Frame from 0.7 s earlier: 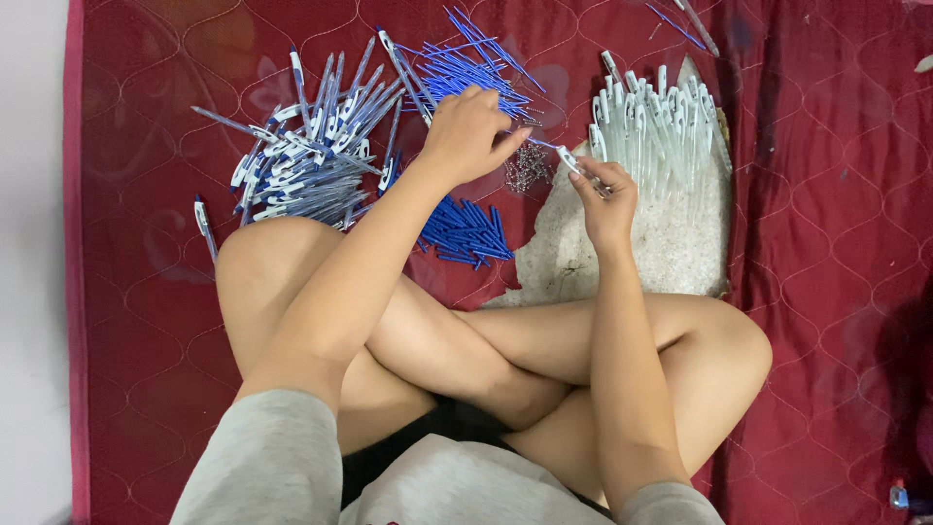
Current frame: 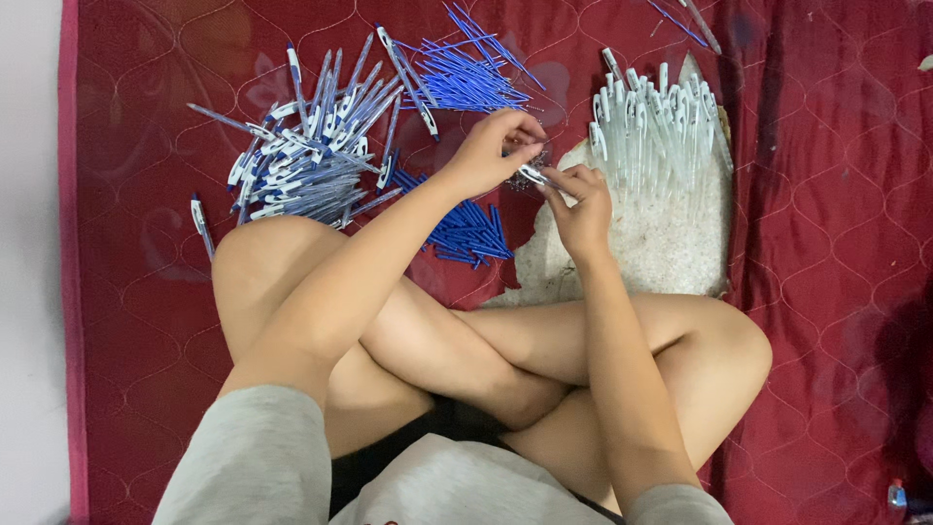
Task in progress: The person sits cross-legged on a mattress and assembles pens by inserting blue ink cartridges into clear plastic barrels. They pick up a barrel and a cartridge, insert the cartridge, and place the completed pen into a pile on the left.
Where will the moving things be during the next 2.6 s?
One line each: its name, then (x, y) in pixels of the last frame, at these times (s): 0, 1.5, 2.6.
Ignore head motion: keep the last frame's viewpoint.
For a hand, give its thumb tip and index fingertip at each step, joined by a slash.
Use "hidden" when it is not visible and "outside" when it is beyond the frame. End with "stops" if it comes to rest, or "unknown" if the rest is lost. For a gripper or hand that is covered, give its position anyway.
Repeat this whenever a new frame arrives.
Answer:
left hand: (539, 149)/(544, 134) (534, 155)/(508, 182) (519, 148)/(498, 170)

